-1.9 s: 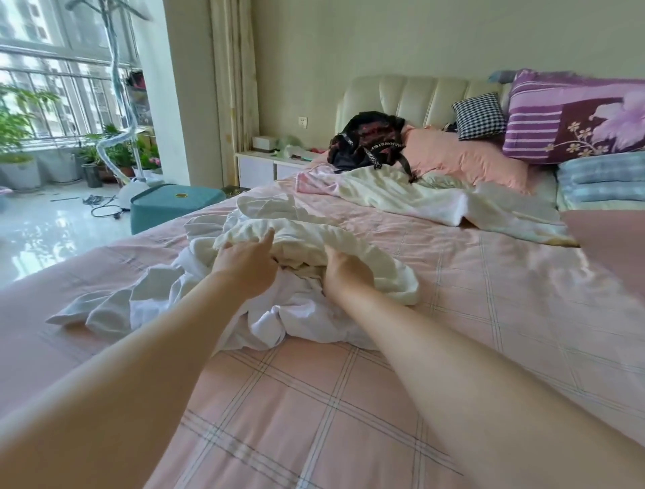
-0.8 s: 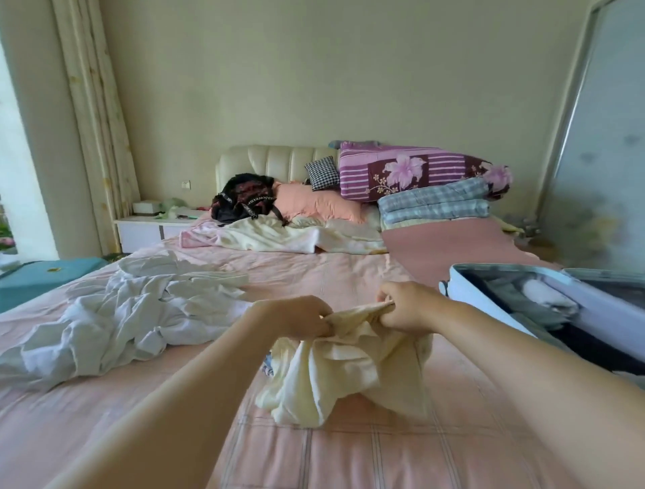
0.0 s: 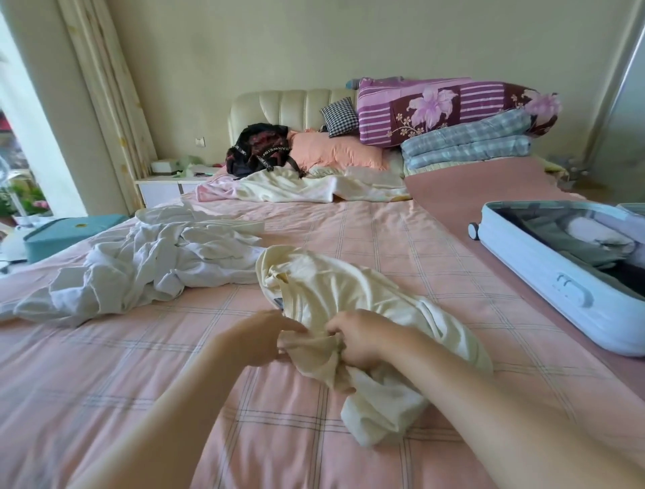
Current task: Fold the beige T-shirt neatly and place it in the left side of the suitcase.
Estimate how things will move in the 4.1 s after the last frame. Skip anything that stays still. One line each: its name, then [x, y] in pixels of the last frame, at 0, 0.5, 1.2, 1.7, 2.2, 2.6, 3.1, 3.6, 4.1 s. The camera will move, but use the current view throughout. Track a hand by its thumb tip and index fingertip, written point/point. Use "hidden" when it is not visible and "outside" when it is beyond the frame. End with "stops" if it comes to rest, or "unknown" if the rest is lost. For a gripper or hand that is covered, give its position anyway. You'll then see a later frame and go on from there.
beige T-shirt with cartoon print: [358, 321] [379, 325] [385, 332] [388, 329] [395, 284] [381, 276] [373, 273] [377, 281] [376, 310]
left hand: [290, 355]/[306, 336] [325, 317]/[338, 313] [295, 275]/[299, 283] [304, 265]/[297, 283] [351, 233]/[363, 194] [335, 306]/[346, 308] [353, 294]/[360, 292] [326, 269]/[334, 282] [318, 372]/[322, 339]
right hand: [341, 355]/[333, 354] [427, 306]/[414, 301] [412, 269]/[437, 294] [418, 265]/[414, 273] [403, 243]/[403, 214] [395, 334]/[390, 320] [426, 302]/[414, 292] [422, 289]/[431, 297] [454, 362]/[457, 350]

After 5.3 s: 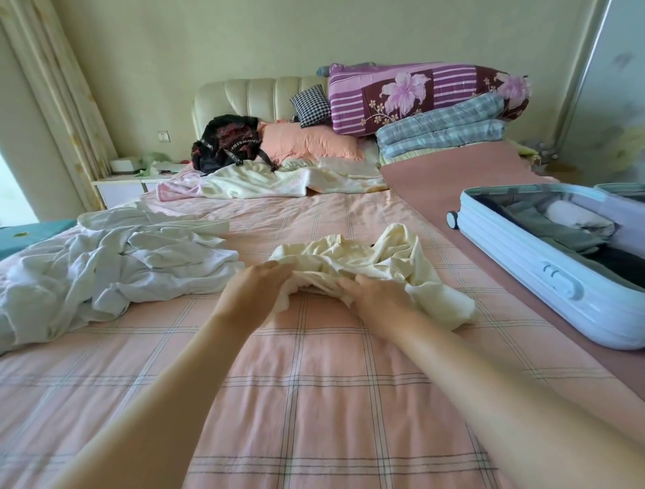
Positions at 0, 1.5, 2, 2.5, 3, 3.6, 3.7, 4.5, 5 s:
beige T-shirt with cartoon print: [358, 270] [363, 372] [363, 370] [355, 374] [393, 382] [384, 375] [394, 380] [407, 395] [387, 398]
left hand: [280, 280]/[288, 276] [324, 316]/[341, 310] [285, 311]/[279, 292] [305, 327]/[303, 332] [398, 451]/[394, 421] [450, 404]/[457, 400] [468, 420]/[476, 396] [206, 451]/[230, 455] [205, 479]/outside
right hand: [349, 294]/[338, 277] [406, 352]/[419, 341] [460, 333]/[458, 312] [414, 343]/[407, 355] [453, 378]/[455, 387] [602, 406]/[570, 422] [633, 445]/[623, 476] outside outside

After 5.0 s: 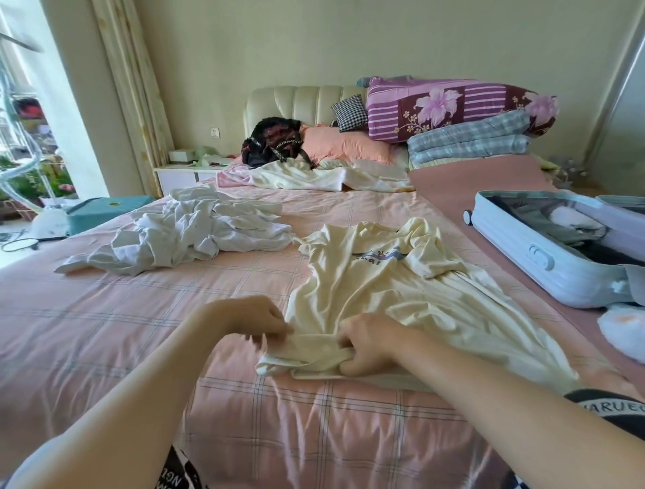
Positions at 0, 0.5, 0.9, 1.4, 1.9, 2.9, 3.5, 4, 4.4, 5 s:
beige T-shirt with cartoon print: [403, 300] [399, 306] [381, 321] [372, 298] [354, 285] [370, 287] [382, 292] [390, 287] [394, 284] [375, 282]
left hand: [291, 334]/[281, 343] [274, 357]/[294, 365] [295, 262]/[302, 267] [310, 246]/[312, 239] [268, 233]/[263, 226] [362, 230]/[367, 229] [413, 259]/[415, 247] [397, 232]/[392, 235] [401, 218]/[395, 214] [349, 220]/[351, 217]
right hand: [341, 367]/[354, 355] [353, 371]/[341, 376] [339, 276]/[328, 282] [357, 242]/[354, 237] [360, 236]/[355, 240] [431, 230]/[429, 224] [482, 243]/[477, 240] [456, 240]/[460, 244] [471, 233]/[462, 233] [418, 230]/[411, 228]

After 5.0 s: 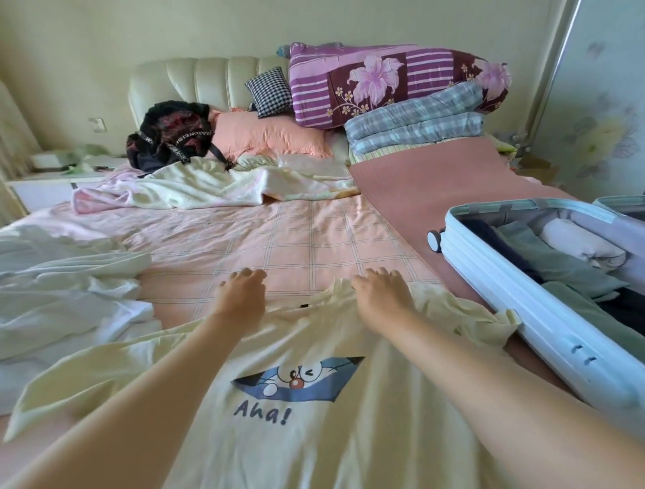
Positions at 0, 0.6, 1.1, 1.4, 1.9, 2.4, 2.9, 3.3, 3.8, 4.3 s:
beige T-shirt with cartoon print: [307, 398] [291, 396] [296, 400] [290, 408] [258, 405] [268, 416] outside outside outside outside
left hand: [255, 283]/[260, 273] [231, 282]/[231, 287] [205, 301]/[185, 316] [120, 328]/[107, 331] [61, 286]/[44, 284] [107, 400]/[110, 362] outside outside outside unknown
right hand: [369, 293]/[358, 285] [312, 288]/[316, 292] [270, 293]/[275, 276] [205, 329]/[176, 310] [178, 335]/[185, 309] [174, 361]/[190, 328] outside outside outside outside

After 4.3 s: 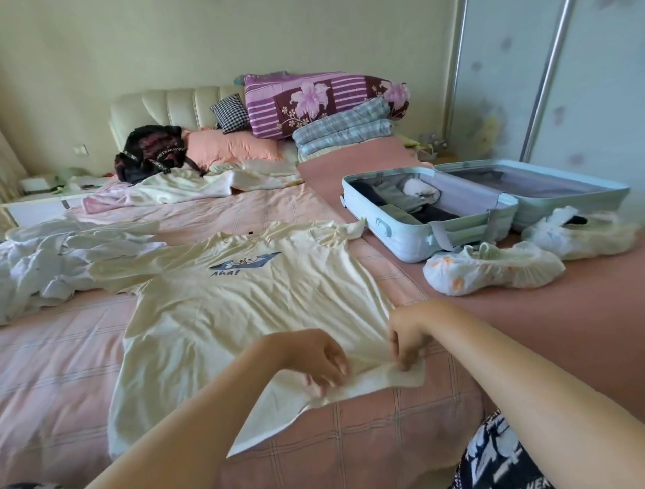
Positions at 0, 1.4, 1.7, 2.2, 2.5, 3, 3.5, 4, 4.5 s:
beige T-shirt with cartoon print: [257, 323] [225, 290] [232, 290] [245, 283] [250, 269] [252, 272] [239, 255] [234, 272] [241, 306]
left hand: [343, 381]/[347, 378] [284, 330]/[285, 302] [210, 343]/[228, 318] [201, 283]/[209, 278] [187, 244]/[198, 250] [224, 257]/[232, 244] [210, 297]/[221, 288] [173, 308]/[186, 315] [248, 295]/[256, 298]
right hand: [402, 369]/[403, 363] [319, 289]/[297, 268] [276, 297]/[273, 302] [327, 257]/[310, 247] [324, 216]/[325, 217] [303, 241]/[297, 232] [287, 277]/[271, 256] [300, 282]/[295, 292] [336, 284]/[361, 282]

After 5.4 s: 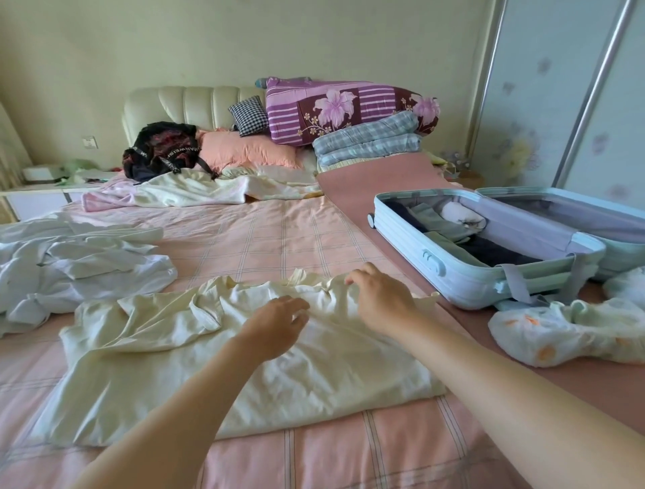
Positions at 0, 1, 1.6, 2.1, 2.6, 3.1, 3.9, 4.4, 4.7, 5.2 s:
beige T-shirt with cartoon print: [257, 358] [268, 352] [263, 356] [241, 357] [238, 352] [240, 352] [303, 345] [304, 349] [309, 346] [310, 350]
left hand: [306, 311]/[309, 303] [265, 284]/[272, 286] [169, 314]/[171, 315] [122, 279]/[133, 273] [63, 320]/[61, 337] [106, 267]/[116, 276] [213, 344]/[216, 337] [240, 347]/[249, 337] [255, 375]/[259, 339] [215, 287]/[226, 279]
right hand: [366, 292]/[348, 279] [319, 288]/[309, 286] [221, 303]/[200, 294] [195, 283]/[195, 274] [118, 301]/[114, 298] [131, 282]/[122, 288] [238, 312]/[241, 314] [292, 334]/[302, 328] [310, 320]/[314, 309] [270, 290]/[277, 294]

